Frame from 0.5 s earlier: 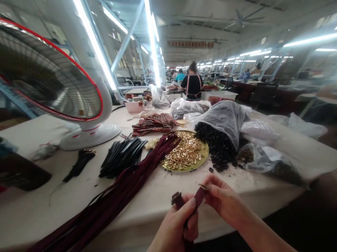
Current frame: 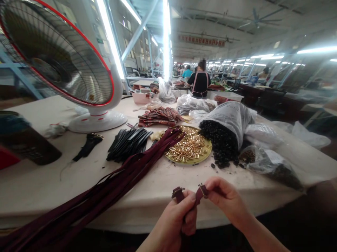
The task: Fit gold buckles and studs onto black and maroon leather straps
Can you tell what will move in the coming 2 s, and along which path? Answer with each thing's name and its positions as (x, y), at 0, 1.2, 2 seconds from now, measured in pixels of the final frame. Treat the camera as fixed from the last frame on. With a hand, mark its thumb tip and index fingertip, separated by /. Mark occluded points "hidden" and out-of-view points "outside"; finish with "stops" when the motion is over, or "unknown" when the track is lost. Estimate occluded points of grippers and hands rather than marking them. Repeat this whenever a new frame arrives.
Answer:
maroon strap with slider buckle: (198, 197) (190, 187) (198, 202)
left hand: (195, 193)/(194, 203) (189, 182)/(193, 184) (198, 200)/(193, 204)
right hand: (206, 196)/(208, 194) (194, 172)/(186, 174) (203, 201)/(192, 195)

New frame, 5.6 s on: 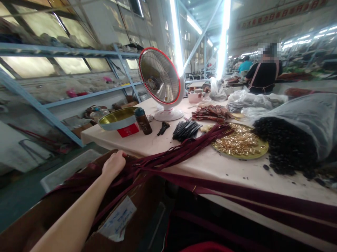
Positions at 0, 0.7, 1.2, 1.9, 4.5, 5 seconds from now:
maroon strap with slider buckle: (197, 186) (178, 186) (223, 245) hidden hidden hidden
left hand: (122, 158)/(127, 156) (116, 153)/(114, 153) (147, 212)/(150, 209) (211, 129)/(209, 131) unknown

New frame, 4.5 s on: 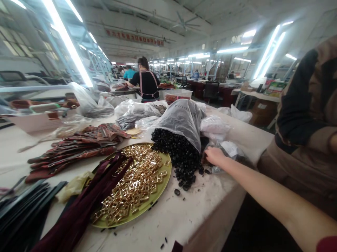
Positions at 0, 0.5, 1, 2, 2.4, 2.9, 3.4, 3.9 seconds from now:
small gold metal ring: hidden (210, 147) (157, 226) outside outside hidden hidden hidden
right hand: (206, 156)/(207, 154) (206, 147)/(207, 146) (161, 219)/(165, 217) outside outside outside unknown

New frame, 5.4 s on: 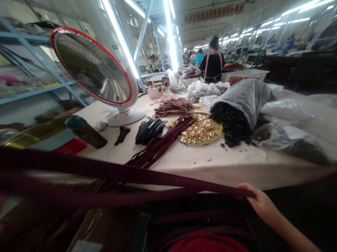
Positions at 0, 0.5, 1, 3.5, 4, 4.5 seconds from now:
small gold metal ring: hidden hidden hidden hidden (257, 129) (228, 130)

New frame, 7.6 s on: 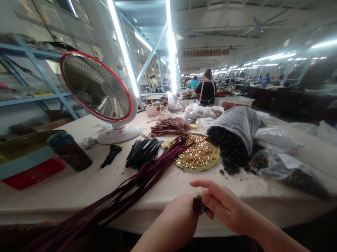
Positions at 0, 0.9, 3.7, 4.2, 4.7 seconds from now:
maroon strap with slider buckle: (198, 206) (197, 190) hidden hidden hidden
maroon strap: hidden hidden (151, 163) (156, 150) (162, 174)

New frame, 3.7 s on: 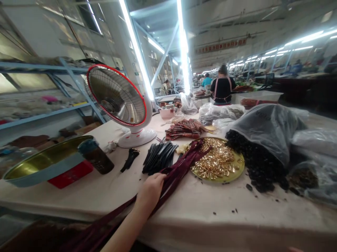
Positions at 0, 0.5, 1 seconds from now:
maroon strap: (167, 175) (172, 160) (180, 193)
left hand: (165, 182)/(165, 179) (171, 164)/(171, 163) (171, 167)/(178, 163)

